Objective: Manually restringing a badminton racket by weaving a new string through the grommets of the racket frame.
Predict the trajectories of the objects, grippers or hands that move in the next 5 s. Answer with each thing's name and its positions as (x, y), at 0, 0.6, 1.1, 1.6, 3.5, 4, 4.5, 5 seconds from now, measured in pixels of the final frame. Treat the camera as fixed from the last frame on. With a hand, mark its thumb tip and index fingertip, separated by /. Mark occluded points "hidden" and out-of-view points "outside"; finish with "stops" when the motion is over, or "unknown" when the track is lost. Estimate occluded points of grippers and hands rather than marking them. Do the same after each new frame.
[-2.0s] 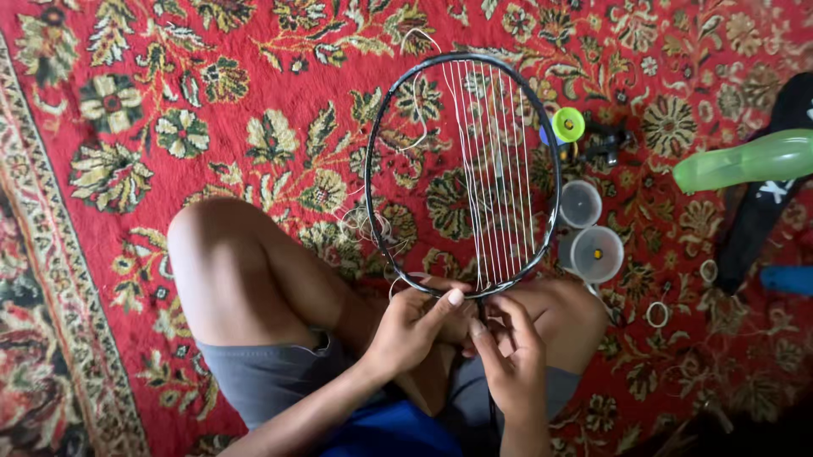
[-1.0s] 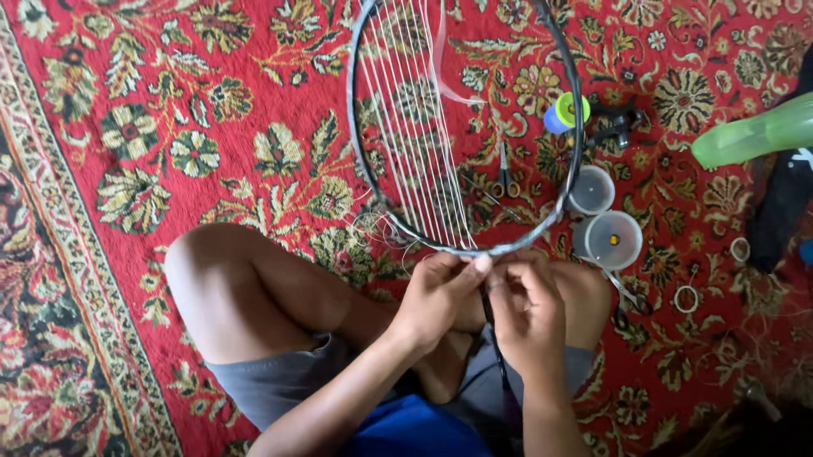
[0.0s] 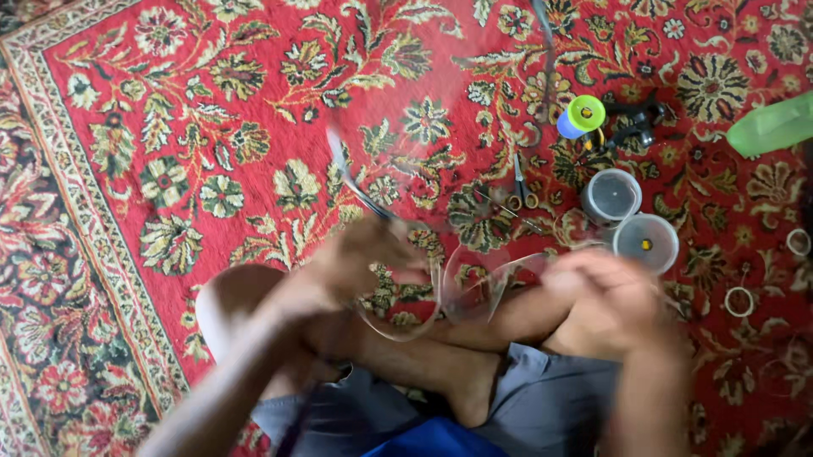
black badminton racket with purple grip: (438, 108) (377, 153) (462, 140) (228, 104) (392, 121) (442, 135) (484, 145) (485, 146)
white racket string: (476, 279) (550, 243) (439, 306) (529, 236) hidden (441, 270) (431, 294) (431, 295)
left hand: (386, 252)/(405, 248) (368, 272)/(372, 295) (435, 271)/(421, 300) (280, 239)/(265, 265) (382, 242)/(383, 264) (416, 254)/(420, 271) (427, 259)/(434, 287) (425, 256)/(433, 287)
right hand: (569, 269)/(576, 258) (723, 220)/(731, 217) (486, 289)/(475, 276) (702, 219)/(698, 213) unknown

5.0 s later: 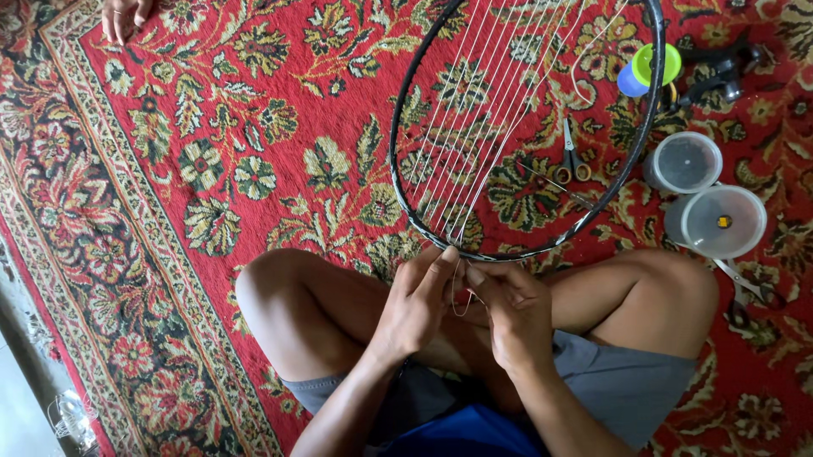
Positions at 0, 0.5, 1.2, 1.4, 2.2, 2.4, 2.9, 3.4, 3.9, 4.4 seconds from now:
black badminton racket with purple grip: (523, 121) (521, 119) (523, 121) (525, 122) (528, 124) (528, 125) (539, 130) (500, 243) (504, 251) (508, 251)
white racket string: (461, 289) (459, 290) (460, 290) (461, 291) (465, 289) (466, 289) (477, 257) (512, 270) (523, 275) (526, 273)
left hand: (453, 248)/(462, 281) (452, 246)/(449, 287) (454, 245)/(453, 285) (454, 246)/(451, 288) (457, 245)/(455, 287) (457, 245)/(452, 287) (472, 277)/(458, 304) (432, 361)/(438, 358) (437, 361)/(432, 384) (439, 360)/(433, 385)
right hand: (470, 269)/(468, 264) (472, 275)/(466, 266) (473, 274)/(468, 266) (473, 274)/(469, 267) (476, 272)/(472, 267) (475, 271)/(469, 265) (494, 262)/(487, 254) (590, 171)/(578, 161) (602, 170)/(593, 173) (605, 170)/(598, 181)

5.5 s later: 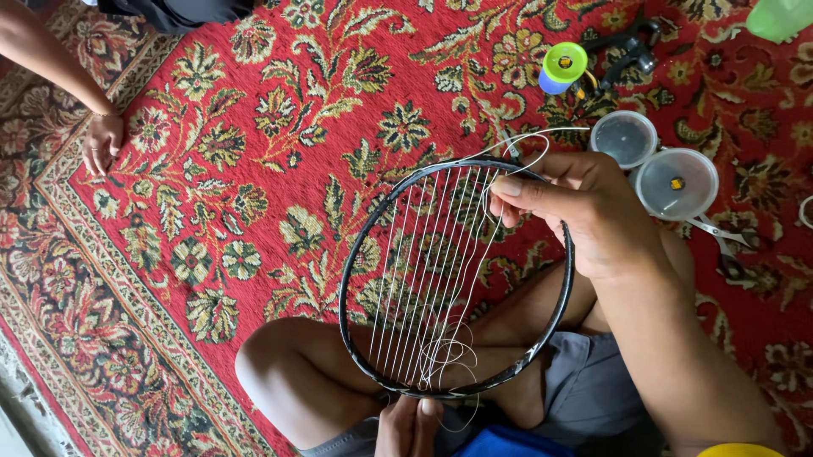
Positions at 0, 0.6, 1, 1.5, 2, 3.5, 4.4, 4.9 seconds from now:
black badminton racket with purple grip: (455, 279) (456, 279) (454, 280) (454, 280) (459, 282) (468, 288) (465, 288) (454, 255)
white racket string: (462, 305) (463, 302) (465, 304) (463, 304) (463, 302) (480, 290) (475, 288) (456, 292)
left hand: (431, 396)/(437, 424) (431, 397)/(438, 423) (430, 401)/(437, 425) (429, 397)/(435, 425) (429, 399)/(441, 424) (437, 404)/(443, 421) (436, 406)/(445, 421) (428, 399)/(429, 392)
right hand: (502, 187)/(500, 199) (507, 187)/(499, 193) (498, 187)/(498, 199) (501, 187)/(503, 155) (504, 199)/(498, 158) (563, 126)/(568, 108) (537, 174)/(535, 163) (511, 222)/(522, 162)

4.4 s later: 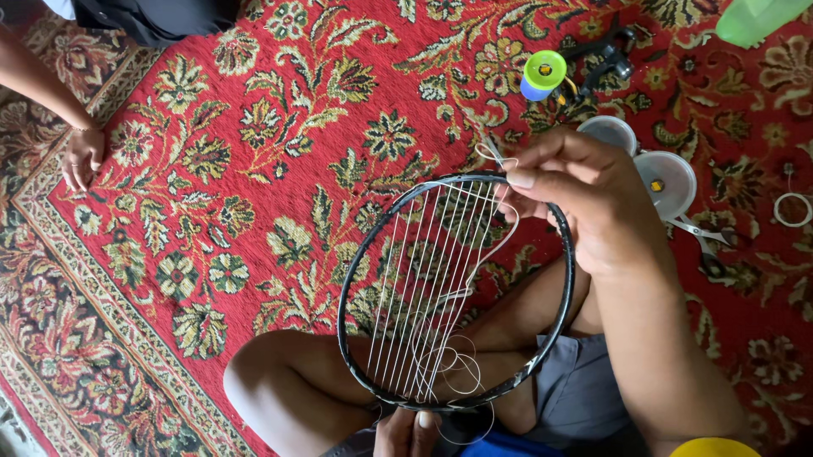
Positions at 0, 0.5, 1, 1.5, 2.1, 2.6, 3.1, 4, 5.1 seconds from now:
black badminton racket with purple grip: (455, 293) (441, 261) (463, 197) (481, 189) (477, 154) (437, 137) (479, 134) (496, 148) (507, 145)
white racket string: (462, 294) (444, 299) (449, 288) (451, 286) (465, 297) (435, 314) (471, 300) (475, 284) (472, 284)
left hand: (428, 413)/(438, 428) (420, 407)/(421, 399) (423, 362)/(422, 392) (436, 363)/(438, 333) (445, 393)/(424, 337) (433, 350)/(433, 340) (464, 334)/(463, 335) (467, 322)/(468, 352) (465, 322)/(454, 357)
right hand: (519, 180)/(517, 169) (495, 228)/(505, 168) (465, 318)/(467, 250) (462, 326)/(475, 259) (467, 262)/(478, 197) (444, 245)/(447, 182) (483, 259)/(479, 193) (493, 284)/(478, 202) (488, 281)/(478, 276)

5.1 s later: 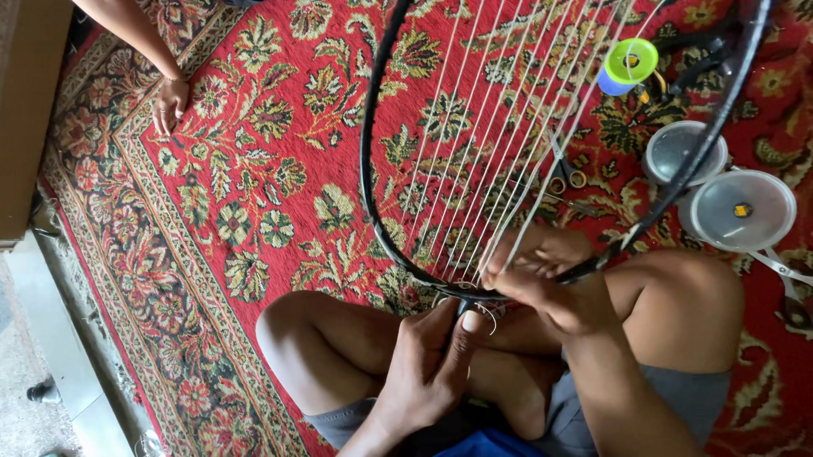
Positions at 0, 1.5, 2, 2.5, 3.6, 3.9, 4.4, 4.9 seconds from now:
black badminton racket with purple grip: (553, 140) outside (378, 199) (371, 211) (339, 204) (343, 202) (346, 200) (350, 209)
white racket string: (489, 279) hidden (471, 275) (442, 310) (542, 229) (442, 249) (467, 246) (514, 229)
left hand: (476, 315)/(460, 347) (387, 44)/(417, 39) (466, 314)/(483, 316) (341, 301)/(355, 295) (250, 197)/(253, 178) (253, 195)/(260, 178) (264, 190)/(263, 173) (272, 190)/(271, 166)

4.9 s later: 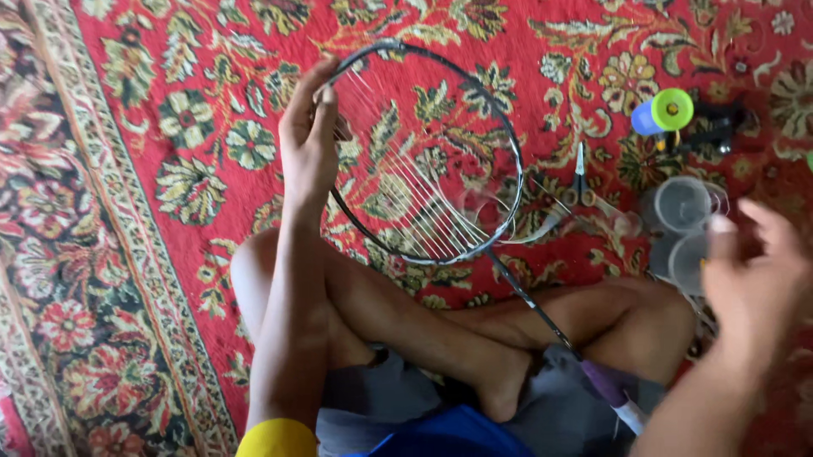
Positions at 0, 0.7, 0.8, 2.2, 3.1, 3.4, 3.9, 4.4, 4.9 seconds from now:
black badminton racket with purple grip: (417, 152) (423, 155) (426, 155) (431, 152) (441, 142) (450, 131) (461, 127) (454, 131) (457, 137)
white racket string: (546, 226) (556, 239) (536, 229) (581, 227) (514, 261) (518, 256) (523, 254) (586, 194) (553, 202)
left hand: (330, 92)/(335, 61) (337, 91)/(342, 61) (340, 91)/(347, 60) (348, 101)/(353, 64) (516, 182)/(515, 133) (523, 196)/(534, 169) (409, 114)/(348, 71) (360, 109)/(345, 75) (364, 113)/(353, 80)
right hand: (721, 220)/(737, 204) (576, 240)/(572, 237) (542, 249)/(540, 235) (647, 207)/(646, 188) (533, 232)/(532, 242) (539, 227)/(532, 235) (546, 221)/(540, 229) (653, 180)/(645, 176) (548, 248)/(538, 246)

